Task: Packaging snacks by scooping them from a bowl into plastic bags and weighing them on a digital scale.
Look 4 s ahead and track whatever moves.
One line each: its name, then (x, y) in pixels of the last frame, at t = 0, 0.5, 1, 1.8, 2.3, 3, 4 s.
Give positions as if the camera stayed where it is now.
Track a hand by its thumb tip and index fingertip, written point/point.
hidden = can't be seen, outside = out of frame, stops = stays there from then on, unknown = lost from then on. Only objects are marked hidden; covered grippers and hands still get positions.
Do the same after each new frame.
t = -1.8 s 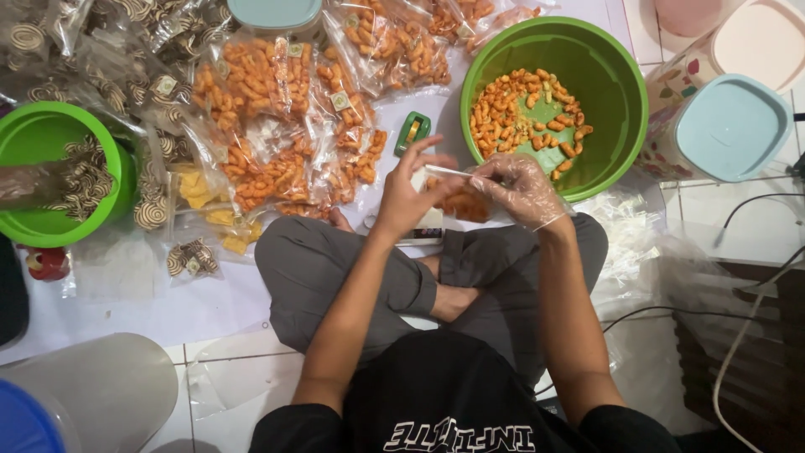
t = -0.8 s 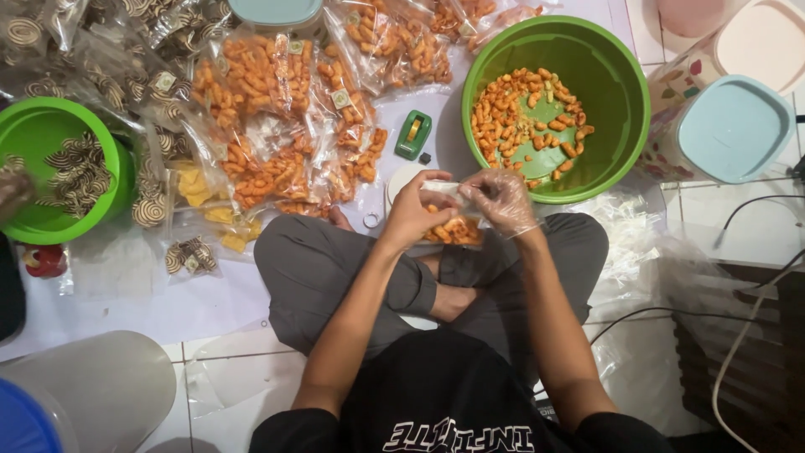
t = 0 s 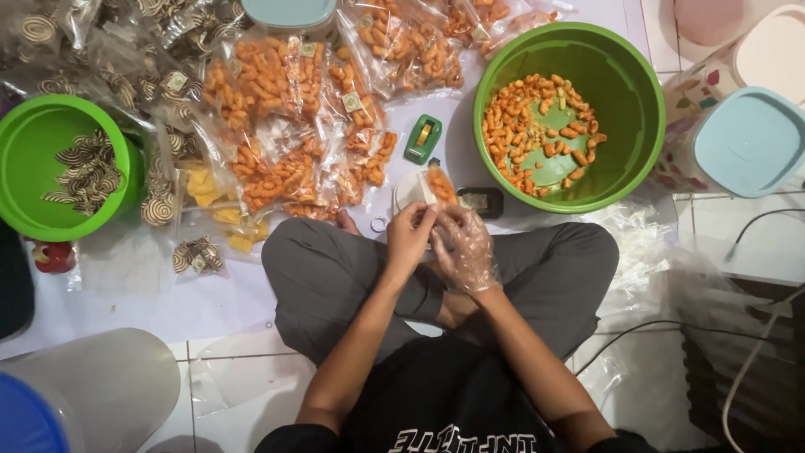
clear plastic bag of orange snacks: (434, 189) (392, 149) (281, 22) outside outside outside outside
left hand: (435, 208)/(435, 209) (386, 159)/(387, 158) (223, 28)/(223, 8) outside (385, 16)/(388, 25) (446, 217)/(446, 212) (487, 310)/(489, 307)
right hand: (432, 229)/(432, 213) (524, 200)/(528, 188) (543, 189)/(547, 177) (543, 191)/(547, 177) (543, 187)/(546, 174) (621, 210)/(615, 182) (705, 293)/(696, 283)

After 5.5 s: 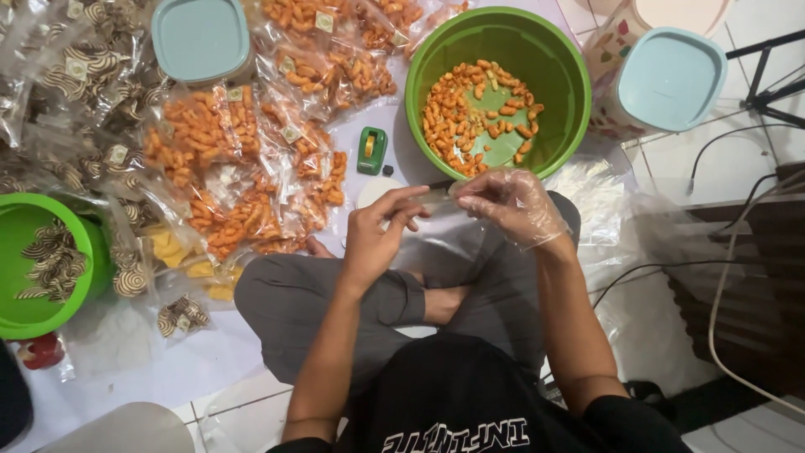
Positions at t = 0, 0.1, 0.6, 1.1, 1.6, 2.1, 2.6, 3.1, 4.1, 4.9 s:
clear plastic snack bag: (440, 233) (438, 231) (423, 221) (426, 216) (450, 180) (421, 240) (414, 235) (416, 229) (420, 207) (374, 201)
left hand: (420, 208)/(430, 189) (419, 206)/(423, 182) (403, 200)/(384, 185) (380, 198)/(352, 180) (378, 204)/(382, 200) (417, 228)/(418, 211) (393, 209)/(395, 193) (413, 220)/(403, 215) (401, 225)/(400, 207) (338, 206)/(340, 195)
right hand: (459, 208)/(460, 197) (455, 202)/(457, 195) (433, 216)/(450, 222) (437, 218)/(431, 198) (474, 195)/(485, 185) (433, 230)/(428, 217) (434, 230)/(437, 222) (420, 233)/(431, 233) (438, 216)/(443, 210) (465, 172)/(470, 171)

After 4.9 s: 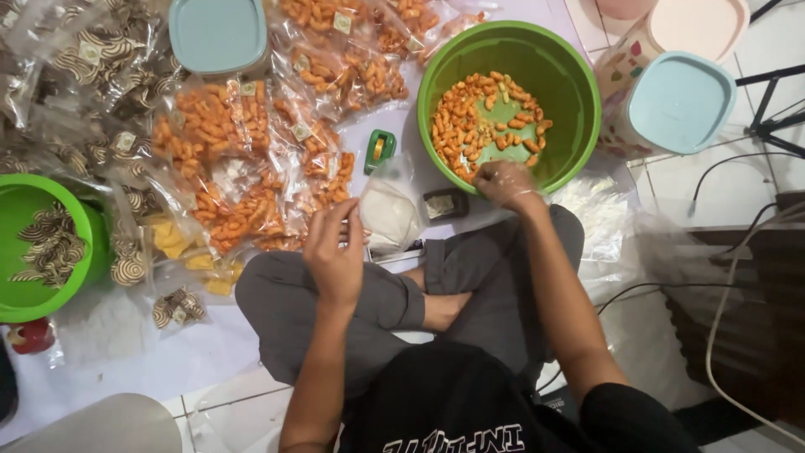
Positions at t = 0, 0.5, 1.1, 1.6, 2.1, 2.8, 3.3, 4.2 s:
clear plastic snack bag: (390, 208) (381, 209) (393, 199) (514, 153) (501, 152) (467, 147) stops
left hand: (353, 210)/(357, 199) (343, 217)/(345, 208) (367, 192)/(366, 184) (503, 131)/(507, 124) (486, 135)/(489, 131) (444, 125)/(449, 118) (448, 130)/(451, 123) (448, 135)/(448, 129)
right hand: (475, 183)/(479, 183) (445, 162)/(458, 114) (478, 163)/(477, 147) (556, 138)/(563, 114) (525, 151)/(509, 117) (448, 184)/(447, 157) (510, 150)/(510, 143) (509, 141)/(504, 129)

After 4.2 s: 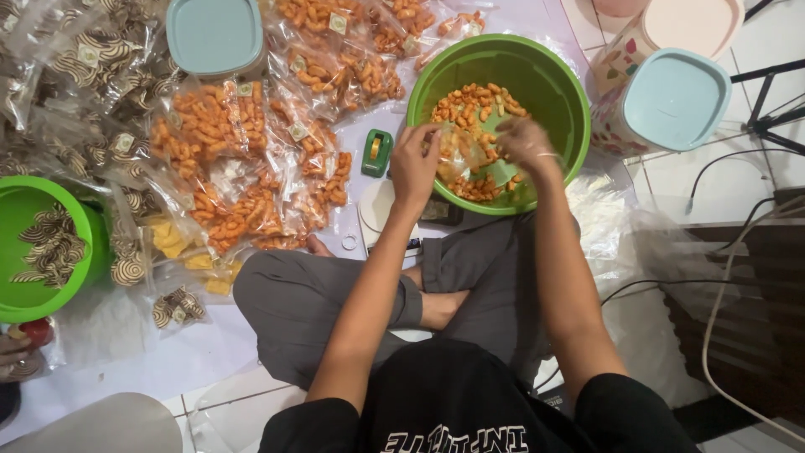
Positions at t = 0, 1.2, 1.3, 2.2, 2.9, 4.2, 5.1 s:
clear plastic snack bag: (459, 151) (472, 153) (474, 153) (462, 156) (482, 139) (443, 157) (387, 189)
left hand: (441, 135)/(440, 129) (450, 136)/(452, 133) (457, 135)/(457, 134) (436, 139)/(432, 140) (467, 168)/(459, 146) (425, 189)/(411, 162) (357, 164)/(365, 167)
right hand: (501, 141)/(496, 129) (498, 150)/(501, 124) (490, 138)/(495, 110) (451, 188)/(470, 166) (513, 121)/(512, 114) (539, 104)/(541, 106) (456, 145)/(452, 143)

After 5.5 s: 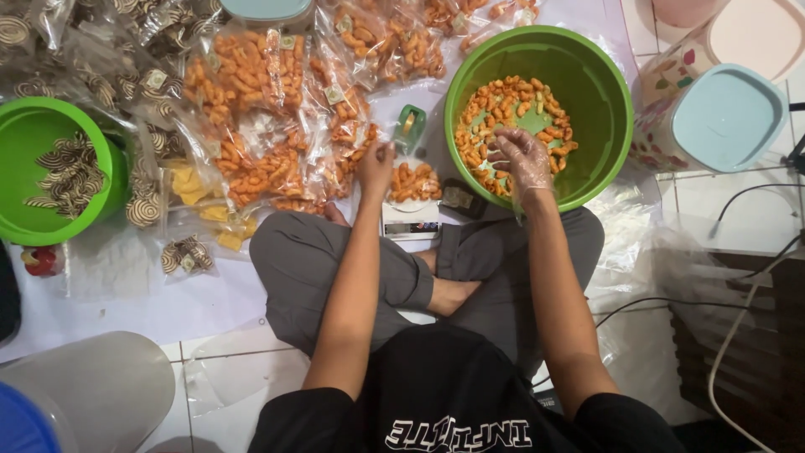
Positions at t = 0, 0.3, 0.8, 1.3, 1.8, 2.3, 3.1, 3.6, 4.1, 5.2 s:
clear plastic snack bag: (413, 171) (411, 170) (411, 170) (409, 172) (413, 158) (437, 163) (438, 165) (413, 177) (420, 178) (413, 183)
left hand: (393, 145)/(390, 147) (387, 139)/(380, 145) (386, 139)/(382, 146) (397, 155)/(396, 152) (406, 165)/(400, 159) (421, 166)/(415, 162) (417, 156)/(416, 153) (408, 176)/(408, 172) (413, 177)/(412, 173) (384, 152)/(381, 151)
right hand: (499, 137)/(499, 132) (501, 138)/(501, 132) (506, 131)/(505, 127) (527, 124)/(530, 114) (464, 168)/(469, 160) (507, 161)/(507, 146) (535, 123)/(531, 107) (510, 184)/(523, 176) (483, 144)/(491, 133) (505, 168)/(509, 170)

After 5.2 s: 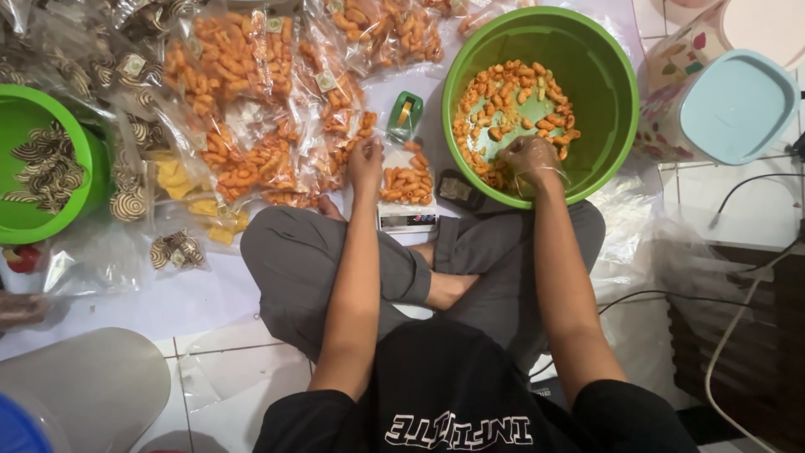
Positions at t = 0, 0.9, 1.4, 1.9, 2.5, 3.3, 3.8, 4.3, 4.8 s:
clear plastic snack bag: (406, 172) (408, 172) (408, 172) (408, 172) (408, 172) (400, 149) (403, 177) (398, 169) (415, 172)
left hand: (376, 140)/(373, 139) (384, 139)/(381, 143) (386, 140)/(382, 143) (385, 138)/(380, 141) (385, 139)/(381, 141) (388, 162)/(384, 162) (382, 173)/(378, 176) (378, 169)/(373, 172) (407, 170)/(403, 168)
right hand: (500, 157)/(504, 159) (502, 158)/(505, 159) (495, 158)/(503, 159) (498, 156)/(507, 156) (498, 156)/(505, 157) (473, 179)/(473, 178) (457, 179)/(457, 172) (447, 188)/(448, 187) (436, 179)/(439, 177)

